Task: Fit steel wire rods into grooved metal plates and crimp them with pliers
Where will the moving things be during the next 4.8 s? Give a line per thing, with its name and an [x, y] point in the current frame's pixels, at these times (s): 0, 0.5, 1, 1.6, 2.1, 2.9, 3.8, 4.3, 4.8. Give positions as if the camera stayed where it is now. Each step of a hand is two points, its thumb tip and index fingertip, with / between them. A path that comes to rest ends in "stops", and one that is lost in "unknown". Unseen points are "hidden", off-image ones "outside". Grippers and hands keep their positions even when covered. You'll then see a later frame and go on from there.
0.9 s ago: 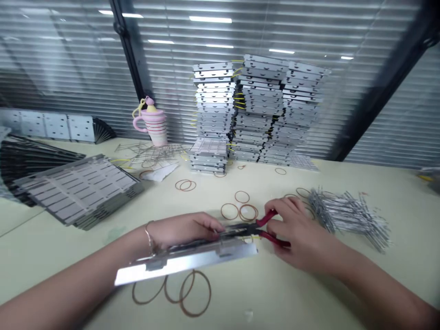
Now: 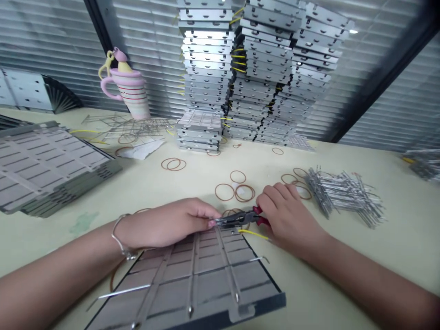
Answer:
red-handled pliers: [249, 217] [250, 220] [248, 218] [251, 221] [276, 212] [239, 227] [273, 186] [249, 204] [247, 209]
grooved metal plate with yellow wire: [196, 275] [190, 286] [189, 284] [193, 282] [146, 284] [131, 294] [160, 132] [208, 106] [219, 103]
steel wire rod grid: [194, 272] [187, 278] [196, 272] [192, 282] [163, 268] [149, 283] [175, 152] hidden hidden
left hand: [221, 224]/[221, 242] [223, 226]/[226, 243] [222, 226]/[216, 243] [221, 227]/[226, 245] [208, 247]/[224, 255] [201, 257]/[212, 278] [164, 121]/[165, 109] [169, 90]/[164, 93] [196, 125]/[195, 117]
right hand: [264, 215]/[262, 211] [267, 216]/[265, 213] [265, 216]/[263, 212] [267, 219]/[266, 216] [295, 209]/[284, 209] [256, 202]/[240, 207] [285, 198]/[275, 196] [267, 212]/[258, 206] [260, 215]/[254, 206]

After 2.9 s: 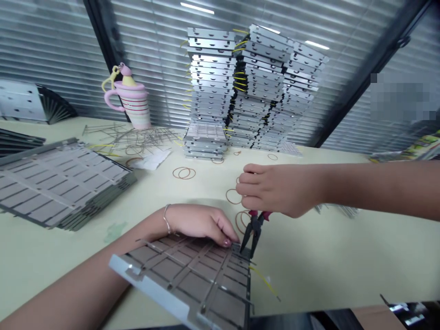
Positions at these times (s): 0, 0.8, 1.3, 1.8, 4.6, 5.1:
red-handled pliers: [256, 224] [275, 188] [256, 204] [256, 209] [297, 208] [297, 208]
grooved metal plate with yellow wire: [194, 277] [199, 161] [210, 128] [215, 124] [211, 127] [211, 127]
grooved metal plate with yellow wire: [58, 180] [58, 180] [58, 180] [58, 180] [251, 208] [260, 226]
steel wire rod grid: [194, 273] [196, 163] hidden hidden hidden hidden
left hand: [231, 249]/[243, 264] [189, 137]/[186, 126] [186, 108]/[179, 109] [206, 136]/[204, 129] unknown
right hand: [268, 202]/[256, 207] [288, 198]/[280, 196] [273, 210]/[266, 206] [269, 213]/[262, 206] [264, 232]/[254, 219] [321, 181]/[315, 160]

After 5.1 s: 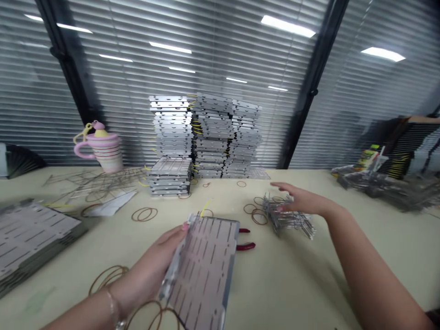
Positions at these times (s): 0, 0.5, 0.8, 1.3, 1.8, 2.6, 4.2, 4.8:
red-handled pliers: [243, 240] [243, 240] [243, 240] [243, 240] [243, 240] hidden [221, 241] [230, 229]
grooved metal plate with yellow wire: [203, 270] [201, 262] [201, 257] [201, 252] [205, 252] [178, 254] [199, 285] [165, 303]
steel wire rod grid: hidden [277, 207] [256, 191] [260, 190] [275, 182] [214, 244] [219, 305] [172, 317]
right hand: [276, 207]/[271, 187] [284, 215]/[274, 193] [258, 205]/[261, 172] [260, 200]/[263, 179] [271, 188]/[284, 174] [220, 259]/[216, 223] [240, 257]/[246, 250] [245, 236]/[239, 234]

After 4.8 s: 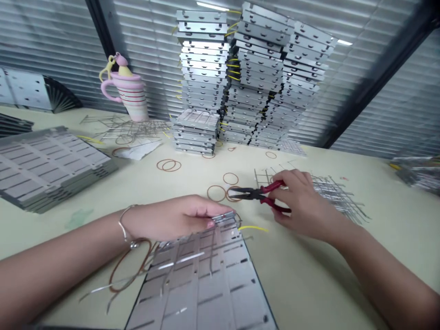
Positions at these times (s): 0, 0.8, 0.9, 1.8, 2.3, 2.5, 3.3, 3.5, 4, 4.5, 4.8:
red-handled pliers: [258, 194] [245, 212] [246, 212] [251, 224] [258, 222] [254, 223] [251, 224] [253, 221] [245, 237] [233, 241] [238, 246]
grooved metal plate with yellow wire: [203, 280] [191, 277] [191, 275] [186, 291] [184, 266] [180, 269] [172, 255] [171, 248] [125, 301] [121, 314] [131, 291]
steel wire rod grid: [192, 264] [191, 274] [191, 271] [183, 289] [187, 260] [176, 267] [172, 251] [172, 242] [132, 294] [131, 303] [139, 287]
left hand: [222, 225]/[244, 227] [215, 231]/[237, 232] [215, 230]/[236, 233] [217, 231]/[236, 242] [213, 230]/[240, 237] [212, 231]/[240, 238] [213, 231]/[239, 234] [211, 232]/[236, 232] [196, 264]/[221, 281] [193, 268]/[207, 296] [186, 268]/[218, 274]
right hand: [274, 206]/[267, 202] [260, 209]/[254, 199] [258, 210]/[255, 203] [265, 221]/[266, 219] [275, 220]/[273, 221] [270, 222]/[267, 218] [266, 221]/[263, 220] [272, 219]/[267, 217] [258, 220]/[246, 216] [242, 215]/[230, 215] [235, 213]/[241, 218]

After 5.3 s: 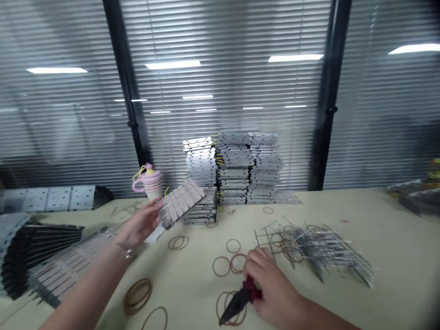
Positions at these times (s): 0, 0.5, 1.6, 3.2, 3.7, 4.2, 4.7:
red-handled pliers: [243, 297] [232, 319] outside [239, 303] [239, 303] [239, 303] hidden
grooved metal plate with yellow wire: [190, 246] [201, 192] [205, 190] stops
grooved metal plate with yellow wire: [69, 264] [69, 264] [69, 264] [69, 264] [130, 252] [184, 241] [242, 278]
steel wire rod grid: hidden hidden hidden [287, 231] [285, 223] [296, 202] [243, 270]
right hand: [259, 295]/[251, 286] [240, 319]/[243, 302] outside/[234, 312] [278, 235]/[288, 219] [289, 233]/[287, 218] [291, 212]/[307, 185] [255, 284]/[242, 245]

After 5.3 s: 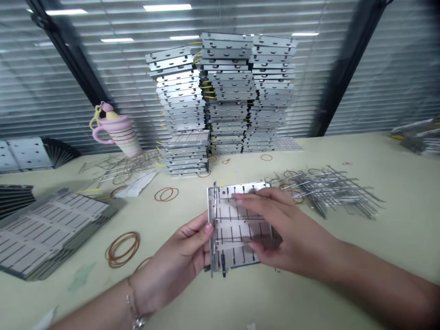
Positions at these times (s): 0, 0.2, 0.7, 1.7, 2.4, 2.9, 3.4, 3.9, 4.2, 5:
red-handled pliers: hidden hidden hidden [237, 247] [262, 211] [249, 218] [246, 226] [248, 228] stops
grooved metal plate with yellow wire: [239, 226] [240, 225] [239, 227] [150, 240] [187, 289] [197, 308] [196, 312] [194, 321] outside [203, 327]
steel wire rod grid: [241, 223] [240, 224] [238, 226] hidden [187, 284] [198, 300] [197, 304] [190, 310] [192, 325] [197, 323]
left hand: [217, 224]/[227, 206] [218, 224]/[221, 200] [214, 226]/[206, 195] [187, 196]/[207, 215] [210, 233]/[221, 228] [213, 243]/[226, 242] [213, 249]/[227, 247] [213, 252]/[229, 247] [214, 254]/[232, 248] [212, 251]/[228, 250]
right hand: [257, 240]/[234, 206] [257, 244]/[232, 216] [254, 247]/[232, 225] [261, 258]/[253, 243] [281, 217]/[275, 218] [265, 219]/[262, 219] [260, 224]/[248, 210] [256, 226]/[255, 218] [258, 228]/[256, 219] [261, 225]/[256, 218]

